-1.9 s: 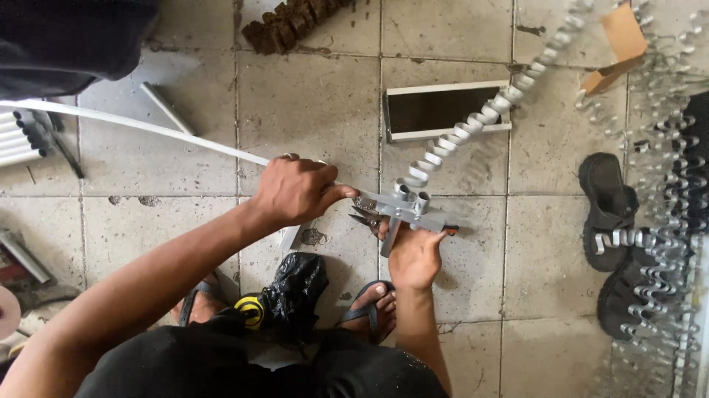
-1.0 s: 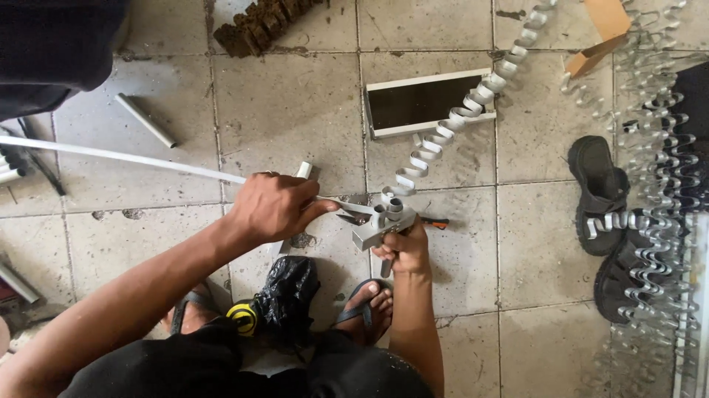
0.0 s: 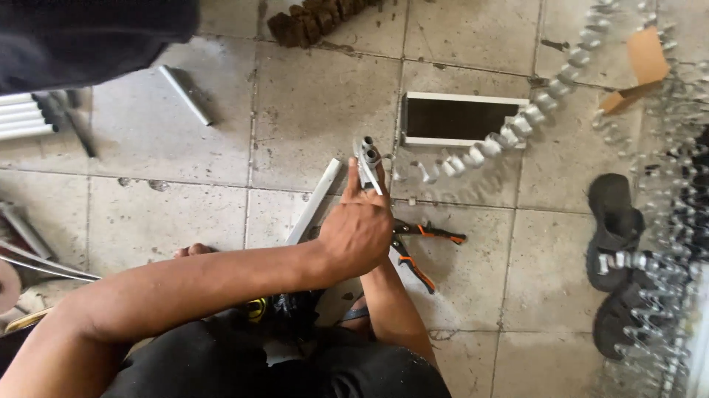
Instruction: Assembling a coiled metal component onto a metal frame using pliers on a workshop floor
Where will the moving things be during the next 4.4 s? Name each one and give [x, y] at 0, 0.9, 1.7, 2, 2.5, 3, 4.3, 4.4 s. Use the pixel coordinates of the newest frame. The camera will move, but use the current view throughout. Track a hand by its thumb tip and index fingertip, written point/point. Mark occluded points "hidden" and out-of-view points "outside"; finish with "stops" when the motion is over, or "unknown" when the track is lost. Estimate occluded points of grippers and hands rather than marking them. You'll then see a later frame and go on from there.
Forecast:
long aluminium strip, partly bent into waves: [430, 174] [445, 183] [442, 185] [412, 178] [402, 186] [420, 179] [450, 181] [440, 185]
metal bending jig with two tubes: [369, 161] [386, 176] [386, 190] [386, 228] [392, 236] [381, 213] [393, 163] [380, 158]
left hand: [368, 217]/[367, 204] [352, 211]/[338, 231] [332, 210]/[324, 223] [346, 197]/[341, 198] [376, 206]/[353, 199] [376, 192]/[335, 197] [371, 216]/[375, 205] [384, 216]/[389, 205]
right hand: [353, 165]/[371, 157] [411, 194]/[378, 171] [403, 188]/[386, 196] [395, 209]/[377, 230] [404, 219]/[371, 233] [389, 224]/[390, 211] [376, 156]/[394, 154] [368, 147]/[389, 149]

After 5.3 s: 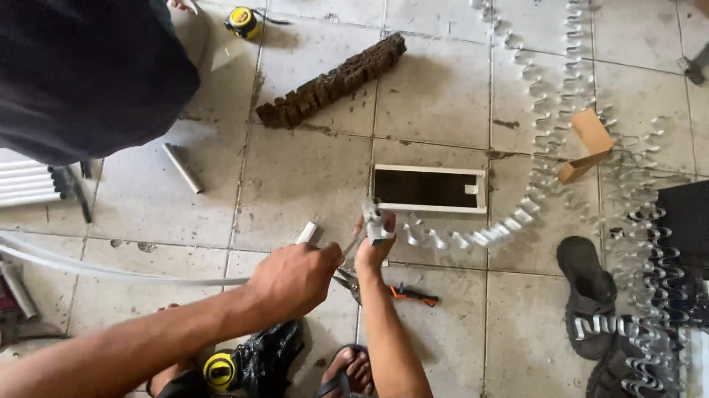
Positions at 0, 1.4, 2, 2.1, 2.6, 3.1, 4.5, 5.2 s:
long aluminium strip, partly bent into waves: [414, 235] [412, 228] [404, 215] [403, 214] [413, 217] [366, 216] [398, 242] [452, 260]
metal bending jig with two tubes: [374, 223] [363, 219] [359, 205] [359, 205] [370, 224] [355, 262] [372, 283] [427, 313]
left hand: [330, 261]/[327, 266] [337, 254]/[328, 258] [321, 253]/[306, 264] [325, 259]/[307, 267] [319, 254]/[291, 266] [338, 234]/[320, 225] [350, 269]/[321, 269] [325, 268]/[299, 277]
right hand: [392, 213]/[368, 221] [382, 223]/[369, 223] [378, 208]/[366, 214] [373, 206]/[365, 205] [377, 225]/[375, 226] [362, 246]/[345, 262] [377, 300]/[369, 270] [422, 321]/[426, 307]

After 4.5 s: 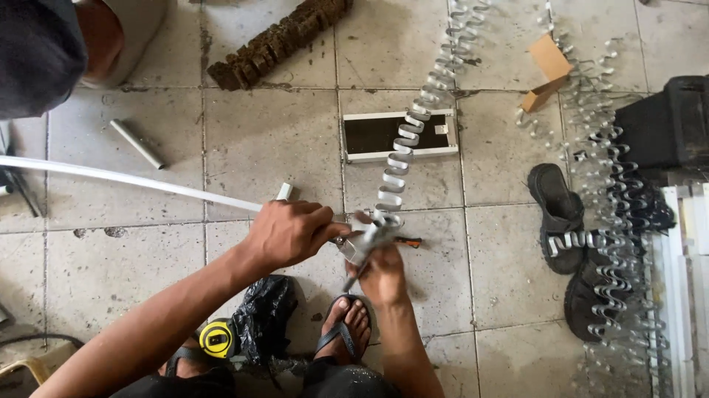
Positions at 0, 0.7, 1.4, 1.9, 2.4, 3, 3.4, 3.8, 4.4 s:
long aluminium strip, partly bent into waves: [390, 197] [445, 208] [431, 192] [380, 194] [400, 199] [370, 210] [377, 216] [383, 206] [395, 210]
metal bending jig with two tubes: [370, 239] [427, 260] [407, 215] [334, 191] [363, 210] [395, 253] stops
left hand: [346, 229]/[316, 233] [321, 231]/[295, 243] [288, 223]/[273, 243] [347, 259]/[343, 265] [320, 254]/[326, 249] [271, 288]/[270, 275] [269, 294]/[265, 289] [273, 290]/[274, 283] [277, 283]/[274, 283]
right hand: [375, 256]/[363, 228] [420, 270]/[423, 256] [402, 220]/[409, 218] [327, 191]/[346, 187] [368, 217]/[364, 223] [484, 178]/[475, 190] [471, 121]/[466, 125] [656, 135]/[646, 119] [606, 137]/[630, 121]

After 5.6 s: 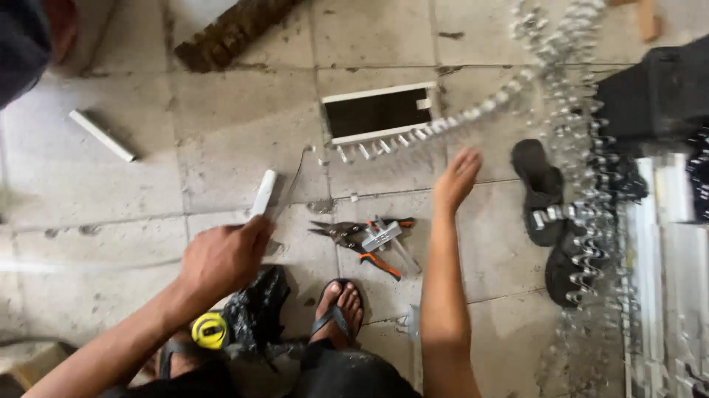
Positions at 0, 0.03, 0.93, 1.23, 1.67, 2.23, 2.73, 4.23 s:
long aluminium strip, partly bent into waves: [346, 155] [342, 157] [344, 191] [360, 206] [386, 200] [396, 200] [390, 195] [395, 193]
metal bending jig with two tubes: [382, 237] [382, 237] [388, 254] [386, 240] [347, 208] [350, 210] [345, 200] [348, 195]
left hand: [266, 234]/[259, 236] [266, 234]/[259, 237] [277, 245]/[286, 228] [275, 254]/[288, 237] [286, 246]/[298, 231] [294, 251]/[305, 236] [294, 250]/[305, 238] [292, 246]/[303, 230]
right hand: [465, 148]/[470, 153] [442, 168]/[451, 165] [403, 263]/[413, 257] [381, 249]/[383, 249] [338, 210]/[325, 213] [334, 205]/[330, 206] [332, 202]/[326, 203] [360, 184]/[340, 191]

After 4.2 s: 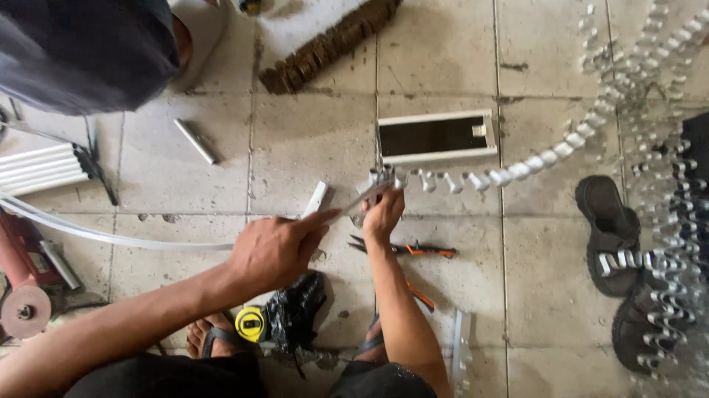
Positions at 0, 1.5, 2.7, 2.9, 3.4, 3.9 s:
long aluminium strip, partly bent into waves: [428, 180] [409, 201] [450, 216] [454, 206] [414, 190] [423, 177]
metal bending jig with two tubes: [381, 184] [399, 249] [430, 246] [423, 226] [374, 188] [394, 188]
left hand: [322, 225]/[334, 213] [378, 206]/[366, 203] [325, 227]/[312, 234] [321, 244]/[311, 251] [380, 246]/[377, 229] [350, 248]/[350, 253]
right hand: [397, 181]/[376, 187] [411, 233]/[383, 262] [417, 258]/[419, 256] [416, 231]/[422, 234] [359, 192]/[382, 185] [387, 198]/[387, 191]

